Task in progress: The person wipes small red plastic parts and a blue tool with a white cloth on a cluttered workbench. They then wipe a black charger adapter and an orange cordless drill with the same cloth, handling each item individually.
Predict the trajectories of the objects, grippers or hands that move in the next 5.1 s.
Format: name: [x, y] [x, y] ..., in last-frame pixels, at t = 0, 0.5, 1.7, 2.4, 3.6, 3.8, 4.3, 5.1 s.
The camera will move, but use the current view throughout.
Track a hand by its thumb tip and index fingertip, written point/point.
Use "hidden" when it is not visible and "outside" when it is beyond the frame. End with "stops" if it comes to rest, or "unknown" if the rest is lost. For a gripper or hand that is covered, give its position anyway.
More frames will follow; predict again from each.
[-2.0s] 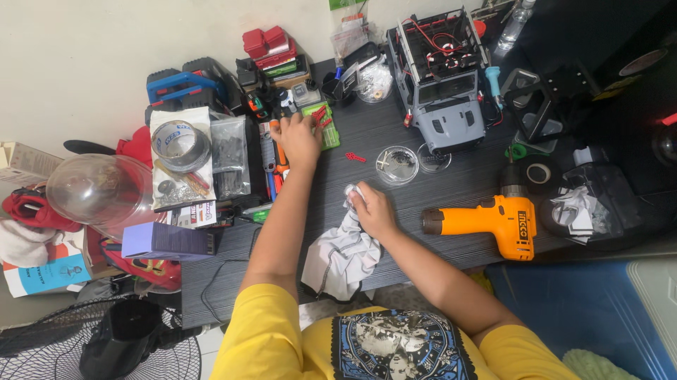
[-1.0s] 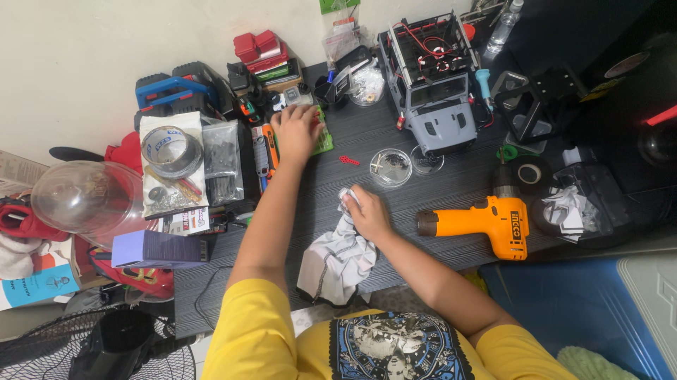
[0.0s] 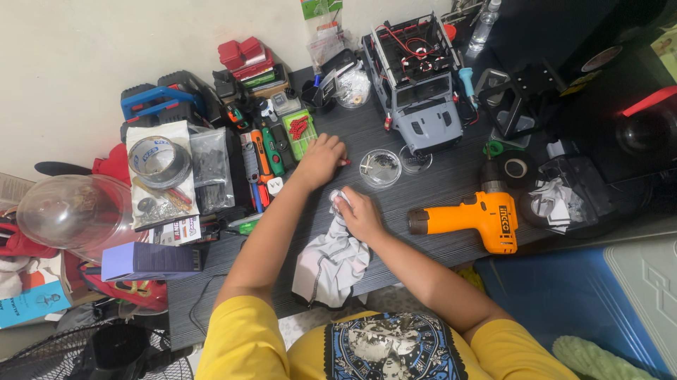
white cloth: [331, 261] [329, 262] [331, 270] [328, 275] stops
small red plastic part: [344, 161] [331, 212] [317, 216] hidden [322, 222] [323, 222] [321, 218] [321, 215]
left hand: [346, 163]/[340, 157] [332, 215]/[330, 208] [320, 218]/[312, 219] [319, 216]/[316, 222] [323, 221]/[321, 228] [322, 221]/[321, 229] [318, 214]/[319, 221] [314, 212]/[317, 215]
right hand: [338, 198]/[342, 200] [347, 192]/[346, 198] [332, 214]/[328, 208] [327, 218]/[325, 216] [327, 219]/[331, 222] [328, 217]/[332, 223] [327, 218]/[333, 220] [330, 210]/[337, 215]

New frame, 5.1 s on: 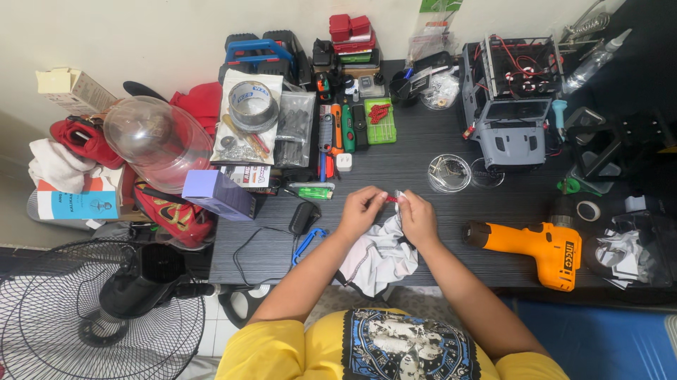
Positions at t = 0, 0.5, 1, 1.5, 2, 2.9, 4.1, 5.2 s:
small red plastic part: [391, 198] [392, 171] [384, 119] [386, 122] [380, 124] stops
blue plastic tool: [306, 243] [306, 243] [306, 243] [306, 243] [306, 243] [331, 237] [411, 215] [407, 198]
left hand: [386, 194]/[386, 197] [387, 175]/[385, 168] [383, 126]/[379, 125] [383, 126]/[379, 121] [357, 167]/[352, 156] [324, 241]/[321, 235] [408, 237]/[408, 218] [405, 224]/[401, 205]
right hand: [400, 196]/[403, 205] [409, 190]/[408, 199] [405, 192]/[409, 199] [404, 192]/[409, 199] [402, 192]/[405, 198] [403, 196]/[405, 203] [423, 189]/[420, 188] [410, 194]/[403, 194]

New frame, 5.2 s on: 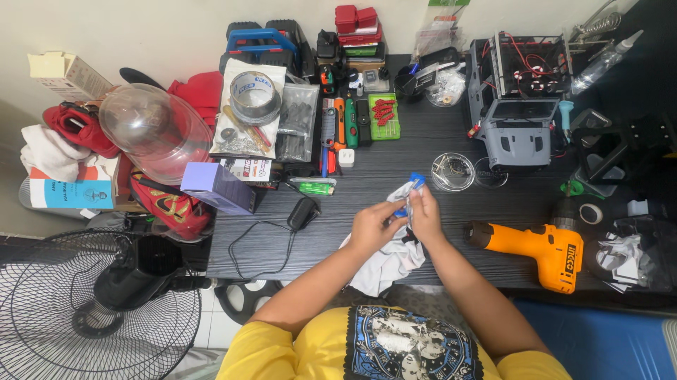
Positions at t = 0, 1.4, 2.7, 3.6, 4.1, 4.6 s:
white cloth: [385, 261] [382, 258] [381, 247] [380, 245] [380, 243] [385, 246]
blue plastic tool: [409, 195] [392, 201] [329, 126] stops
black charger adapter with cable: [303, 213] [303, 213] hidden [304, 211] [302, 204] [367, 212]
left hand: [408, 221]/[404, 203] [382, 205]/[384, 192] [346, 160]/[348, 152] [316, 230]/[295, 207] [304, 211]/[292, 198] [360, 221]/[361, 198]
right hand: [413, 192]/[406, 191] [407, 191]/[402, 203] [428, 182]/[418, 195] [422, 184]/[413, 193] [426, 188]/[423, 179] [426, 185]/[419, 191]

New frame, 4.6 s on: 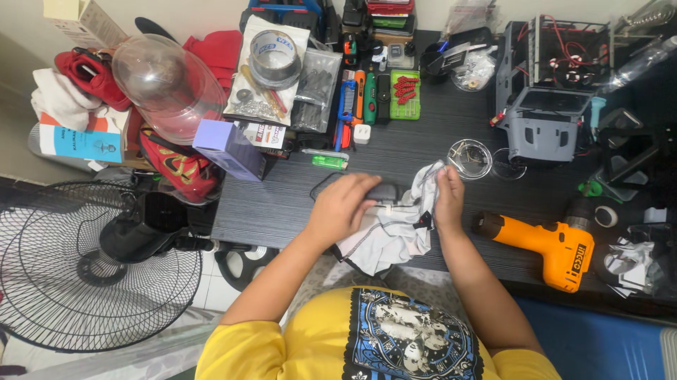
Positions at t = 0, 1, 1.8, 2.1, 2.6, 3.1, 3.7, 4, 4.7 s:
white cloth: [391, 230] [391, 244] [388, 247] [392, 244] [393, 246] [391, 255] [403, 227] [402, 224] [402, 232]
black charger adapter with cable: [379, 193] [412, 196] [412, 198] [414, 184] [405, 179] [392, 191] [402, 183] [400, 185] [405, 195]
left hand: [372, 201]/[375, 177] [409, 190]/[418, 191] [409, 193]/[421, 193] [412, 195]/[417, 179] [402, 192]/[413, 170] [396, 195]/[408, 175] [408, 203]/[405, 181] [412, 202]/[400, 156] [424, 209]/[420, 178]
right hand: [441, 171]/[433, 177] [428, 180]/[421, 171] [422, 186]/[412, 176] [426, 182]/[420, 164] [415, 191]/[414, 164] [398, 202]/[396, 176] [414, 184]/[409, 162] [413, 180]/[410, 169] [418, 180]/[406, 175]

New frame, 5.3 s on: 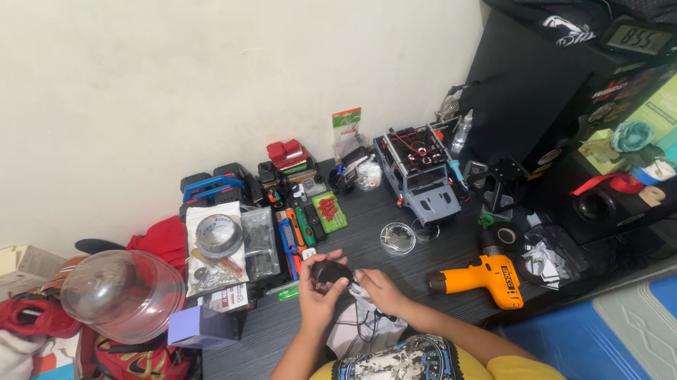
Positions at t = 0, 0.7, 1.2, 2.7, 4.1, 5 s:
white cloth: [364, 324] [356, 323] [362, 316] [344, 298] stops
black charger adapter with cable: [331, 272] [188, 323] [95, 352] [322, 252] [323, 260] [315, 265]
left hand: [346, 280]/[325, 258] [206, 323]/[161, 311] [89, 361]/[60, 341] [334, 266]/[320, 230] [320, 267]/[305, 265] [314, 276]/[299, 272]
right hand: [359, 272]/[355, 288] [361, 273]/[362, 288] [372, 267]/[372, 282] [339, 339]/[310, 322] [343, 283]/[338, 287] [334, 283]/[341, 286]

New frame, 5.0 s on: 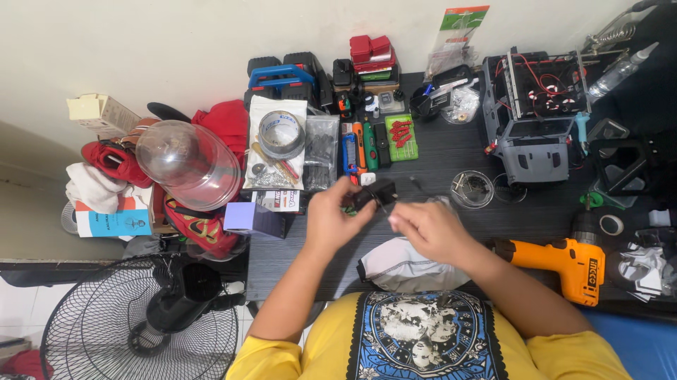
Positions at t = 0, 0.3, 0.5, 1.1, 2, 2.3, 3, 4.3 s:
black charger adapter with cable: [376, 195] [385, 202] [396, 233] [377, 197] [393, 212] [398, 216] [398, 223] [409, 245]
left hand: [371, 206]/[356, 197] [373, 208]/[365, 197] [384, 236]/[379, 221] [367, 205]/[356, 194] [382, 227]/[387, 207] [381, 229]/[392, 215] [383, 227]/[379, 216] [390, 247]/[397, 227]
right hand: [392, 221]/[398, 225] [388, 231]/[391, 239] [395, 214]/[396, 208] [388, 236]/[388, 240] [407, 208]/[400, 202] [411, 208]/[407, 203] [424, 213]/[402, 202] [407, 228]/[407, 215]

